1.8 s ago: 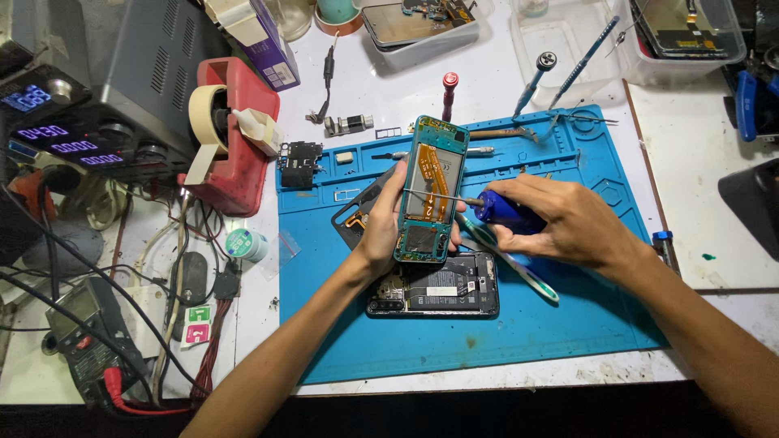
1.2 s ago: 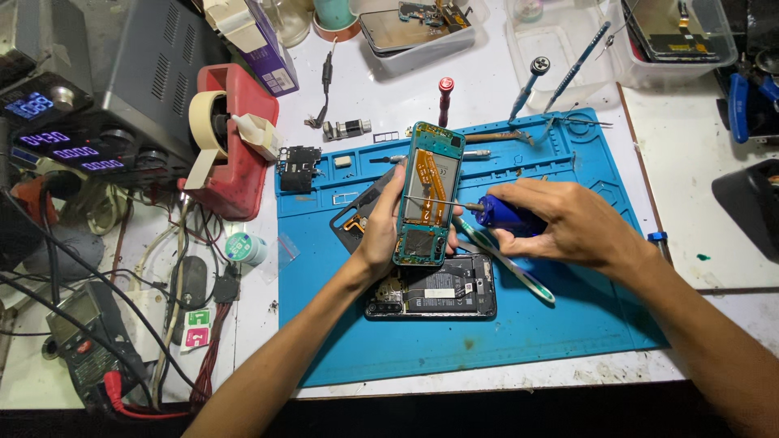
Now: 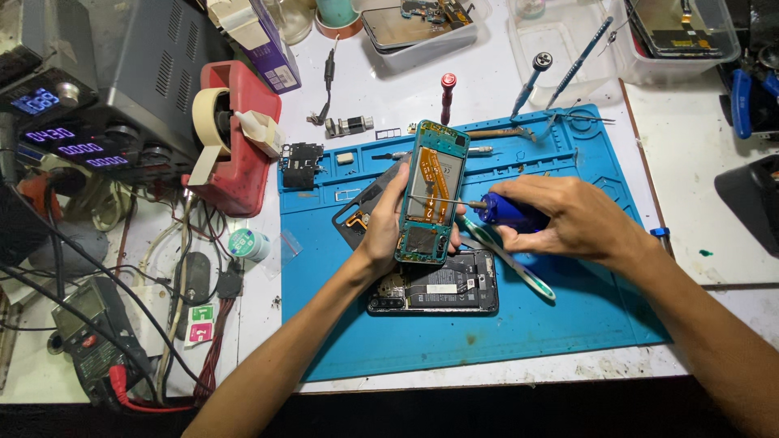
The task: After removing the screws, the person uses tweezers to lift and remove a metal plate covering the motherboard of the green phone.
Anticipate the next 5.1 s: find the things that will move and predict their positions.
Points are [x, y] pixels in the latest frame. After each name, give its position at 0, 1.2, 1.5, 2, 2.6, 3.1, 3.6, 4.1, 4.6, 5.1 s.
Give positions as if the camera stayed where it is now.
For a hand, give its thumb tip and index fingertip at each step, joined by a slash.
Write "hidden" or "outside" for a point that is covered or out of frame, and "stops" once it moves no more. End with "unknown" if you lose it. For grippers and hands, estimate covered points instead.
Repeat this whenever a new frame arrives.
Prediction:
green phone with orange flex cables: [432, 191] [432, 193] [431, 194] [432, 195] [426, 190] [425, 190] [425, 192] [423, 190] [420, 189] [408, 182]
blue electric rotary tool: [509, 213] [506, 224] [502, 226] [501, 230] [500, 230] [500, 236] stops
left hand: [404, 165]/[462, 196] [397, 163]/[462, 182] [397, 165]/[460, 186] [403, 166]/[465, 192] [396, 162]/[458, 189] [395, 162]/[455, 186] [396, 166]/[456, 187] [391, 166]/[453, 181] [385, 165]/[450, 182] [374, 159]/[439, 166]
right hand: [497, 231]/[487, 194] [496, 255]/[485, 204] [491, 246]/[481, 211] [494, 248]/[481, 215] [493, 249]/[481, 214] [489, 255]/[477, 221] stops

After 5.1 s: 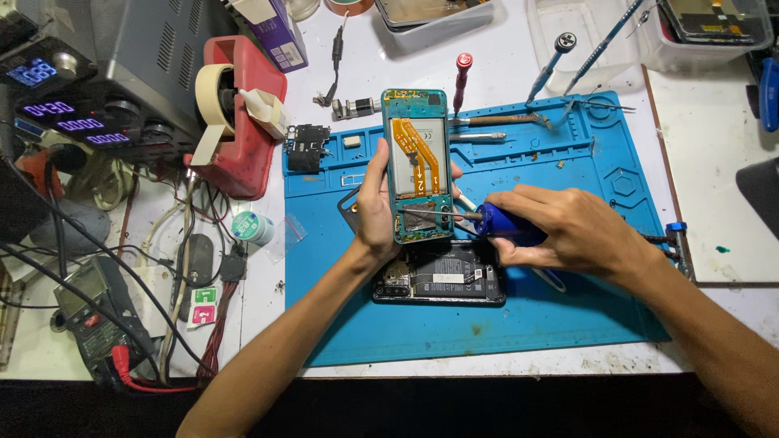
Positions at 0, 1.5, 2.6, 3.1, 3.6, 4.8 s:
green phone with orange flex cables: [419, 165] [463, 176] [461, 174] [461, 173] [438, 155] [436, 154]
blue electric rotary tool: [505, 224] [520, 221] [518, 232] [518, 234] [548, 214] [533, 209]
left hand: [384, 141]/[451, 150] [450, 179]/[460, 138] [449, 176]/[456, 133] [449, 174]/[454, 129] [439, 179]/[423, 119] [405, 142]/[443, 118]
right hand: [494, 244]/[486, 207] [492, 248]/[482, 212] [487, 256]/[484, 223] [490, 262]/[486, 229] [515, 216]/[505, 204] [509, 246]/[512, 203]

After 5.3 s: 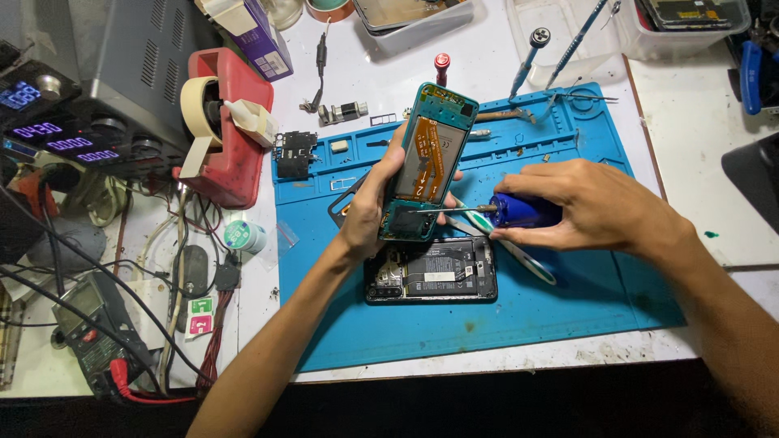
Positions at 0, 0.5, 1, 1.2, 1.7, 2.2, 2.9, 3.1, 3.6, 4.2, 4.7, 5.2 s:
green phone with orange flex cables: [428, 163] [414, 155] [411, 153] [412, 154] [417, 164] [420, 166] [416, 163] [416, 163] [413, 163] stops
blue electric rotary tool: [521, 212] [519, 227] [537, 172] [529, 183] [497, 218] [494, 223] [495, 220] [493, 223] [490, 226] [488, 234] stops
left hand: [401, 150]/[430, 118] [380, 145]/[412, 111] [396, 158]/[388, 105] [416, 193]/[404, 116] [388, 142]/[440, 135] [393, 144]/[432, 131] [387, 150]/[417, 124] [386, 152]/[417, 126] [382, 150]/[413, 123] [382, 149]/[412, 123] [383, 150]/[413, 123] [381, 147]/[408, 117]
right hand: [504, 245]/[498, 204] [510, 261]/[492, 214] [511, 208]/[518, 147] [503, 216]/[505, 170] [485, 244]/[476, 199] [481, 251]/[474, 204] [477, 239]/[472, 204] [476, 240]/[470, 203] [471, 246]/[468, 208] [470, 251]/[464, 216] [471, 254]/[463, 220] [472, 257]/[464, 224]

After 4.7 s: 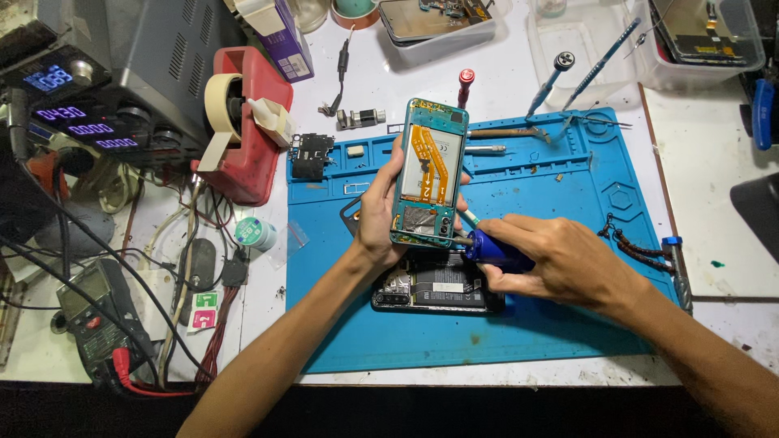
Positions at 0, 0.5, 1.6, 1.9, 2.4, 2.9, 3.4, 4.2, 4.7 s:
green phone with orange flex cables: [430, 172] [426, 170] [408, 159] [400, 158] [384, 159] [379, 155] [396, 160] [381, 148] [380, 150]
left hand: [403, 158]/[433, 134] [400, 155]/[429, 127] [376, 150]/[404, 120] [369, 151]/[395, 120] [350, 149]/[389, 126] [339, 149]/[384, 120] [353, 150]/[394, 114] [344, 139]/[375, 107] [346, 144]/[365, 106]

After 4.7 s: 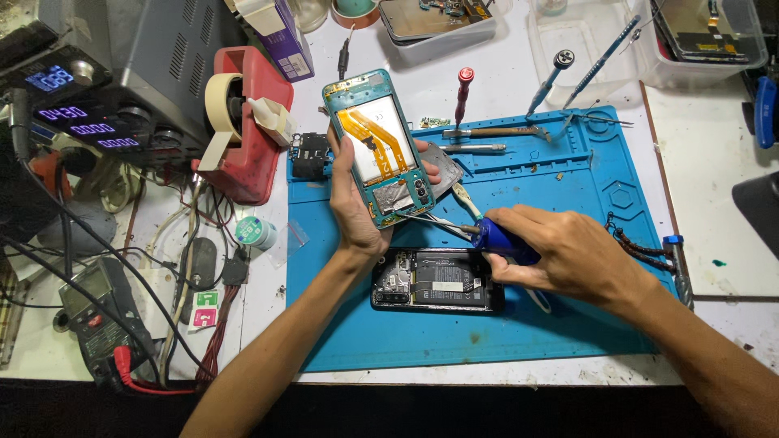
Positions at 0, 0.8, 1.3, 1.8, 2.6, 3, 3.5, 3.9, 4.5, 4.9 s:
green phone with orange flex cables: [380, 148] [411, 153] [415, 154] [473, 215] [486, 255] [496, 286] [512, 327] [534, 238] [514, 203] [500, 189]
blue electric rotary tool: [505, 240] [520, 234] [518, 238] [530, 246] [550, 255] [546, 272] [564, 309] [604, 229] [584, 213] [567, 203]
left hand: [345, 143]/[365, 105] [374, 128]/[446, 135] [380, 129]/[451, 137] [463, 223]/[476, 158] [446, 203]/[447, 191] [441, 261]/[441, 256] [464, 365]/[457, 353] [330, 339]/[324, 325] [425, 128]/[424, 139] [457, 154]/[539, 205]
right hand: [485, 258]/[484, 222] [507, 264]/[497, 211] [506, 268]/[494, 216] [522, 246]/[483, 231] [537, 250]/[496, 255] [535, 306]/[494, 279] [580, 352]/[532, 328] [598, 248]/[547, 238] [564, 212]/[538, 208] [546, 206]/[524, 178]

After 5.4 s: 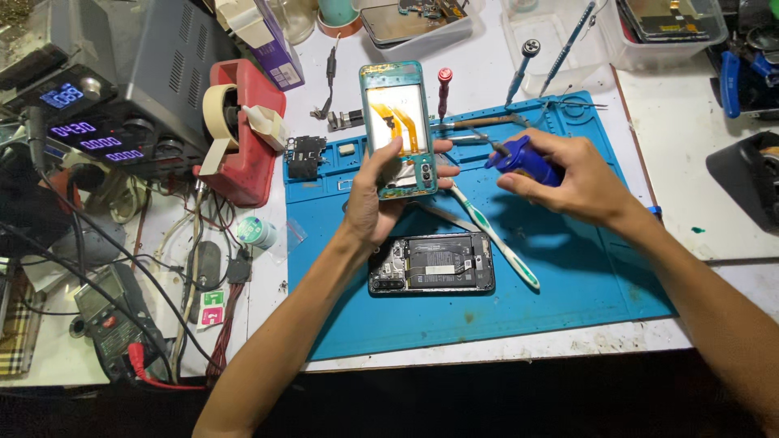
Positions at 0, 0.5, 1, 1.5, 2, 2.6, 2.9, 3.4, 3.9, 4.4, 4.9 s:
green phone with orange flex cables: [398, 130] [384, 121] [386, 123] [386, 125] [389, 127] [381, 121] stops
blue electric rotary tool: [528, 162] [514, 190] [511, 197] [512, 198] [510, 201] [506, 210] [512, 198] [510, 202] [504, 210] [509, 202] [510, 204]
left hand: [397, 140]/[423, 126] [405, 152]/[400, 123] [407, 150]/[409, 130] [408, 153]/[411, 132] [409, 156]/[406, 130] [400, 147]/[408, 128] [404, 151]/[413, 136] [409, 156]/[411, 135] [401, 149]/[409, 130] [406, 153]/[413, 132] [406, 154]/[414, 135]
right hand: [501, 181]/[499, 156] [505, 220]/[491, 167] [500, 228]/[486, 181] [501, 231]/[487, 182] [499, 231]/[485, 190] [494, 238]/[481, 199] [503, 229]/[490, 181] [500, 236]/[490, 194] [494, 242]/[482, 197] [498, 232]/[488, 188] [500, 237]/[490, 187]

